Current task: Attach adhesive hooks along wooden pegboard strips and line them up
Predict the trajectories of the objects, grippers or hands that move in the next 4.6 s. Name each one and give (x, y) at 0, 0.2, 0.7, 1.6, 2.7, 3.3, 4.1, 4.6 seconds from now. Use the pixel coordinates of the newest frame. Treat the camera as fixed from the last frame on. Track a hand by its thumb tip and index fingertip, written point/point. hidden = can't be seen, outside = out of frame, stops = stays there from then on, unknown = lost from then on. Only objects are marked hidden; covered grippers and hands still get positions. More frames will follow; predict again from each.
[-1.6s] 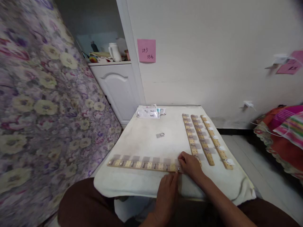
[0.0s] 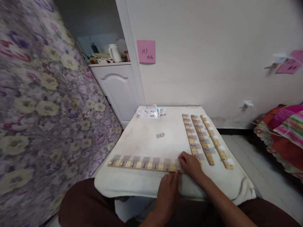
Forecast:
clear adhesive hook: (160, 136) (160, 136) (160, 136) (160, 136) (160, 136) (160, 134) (188, 151) (187, 161)
left hand: (173, 190)/(178, 173) (173, 190)/(178, 173) (173, 189)/(178, 172) (173, 189)/(179, 172) (159, 143)/(162, 140) (158, 131)/(156, 134) (189, 149)/(189, 148) (183, 160)/(183, 167)
right hand: (182, 159)/(180, 161) (182, 160)/(180, 161) (181, 160)/(180, 161) (179, 165)/(178, 159) (205, 143)/(203, 143) (201, 144)/(199, 145) (190, 153)/(190, 150) (189, 157)/(189, 157)

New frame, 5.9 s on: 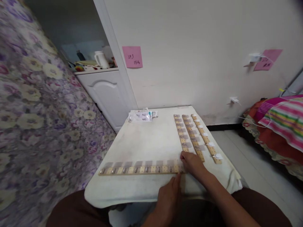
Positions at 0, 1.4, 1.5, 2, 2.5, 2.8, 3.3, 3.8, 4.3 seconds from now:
right hand: (184, 159)/(183, 161) (190, 161)/(186, 161) (191, 164)/(187, 163) (185, 173)/(182, 171) (185, 172)/(183, 172) (186, 170)/(182, 171) (185, 170)/(182, 169) (185, 170)/(182, 170) (187, 170)/(181, 162)

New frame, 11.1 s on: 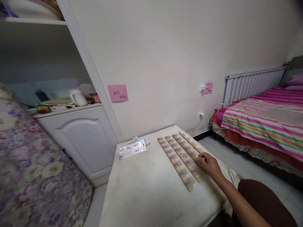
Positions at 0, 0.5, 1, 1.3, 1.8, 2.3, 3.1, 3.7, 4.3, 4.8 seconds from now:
right hand: (199, 158)/(198, 159) (206, 186)/(205, 190) (208, 189)/(206, 192) (207, 189)/(205, 192) unknown

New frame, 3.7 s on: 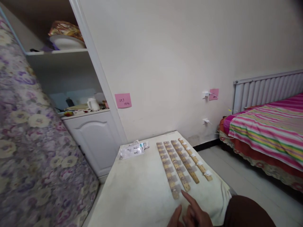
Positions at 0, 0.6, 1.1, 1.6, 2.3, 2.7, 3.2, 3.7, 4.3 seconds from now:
clear adhesive hook: (175, 194) (175, 194) (175, 194) (175, 194) (175, 194) (175, 194) (175, 194) (171, 190) (170, 189)
right hand: (184, 212)/(182, 192) (188, 186)/(194, 161) (189, 182)/(191, 158) (188, 181)/(192, 158) (181, 201)/(182, 197) (179, 198)/(179, 195) (177, 190)/(177, 192) (173, 189)/(175, 191) (171, 186)/(170, 189)

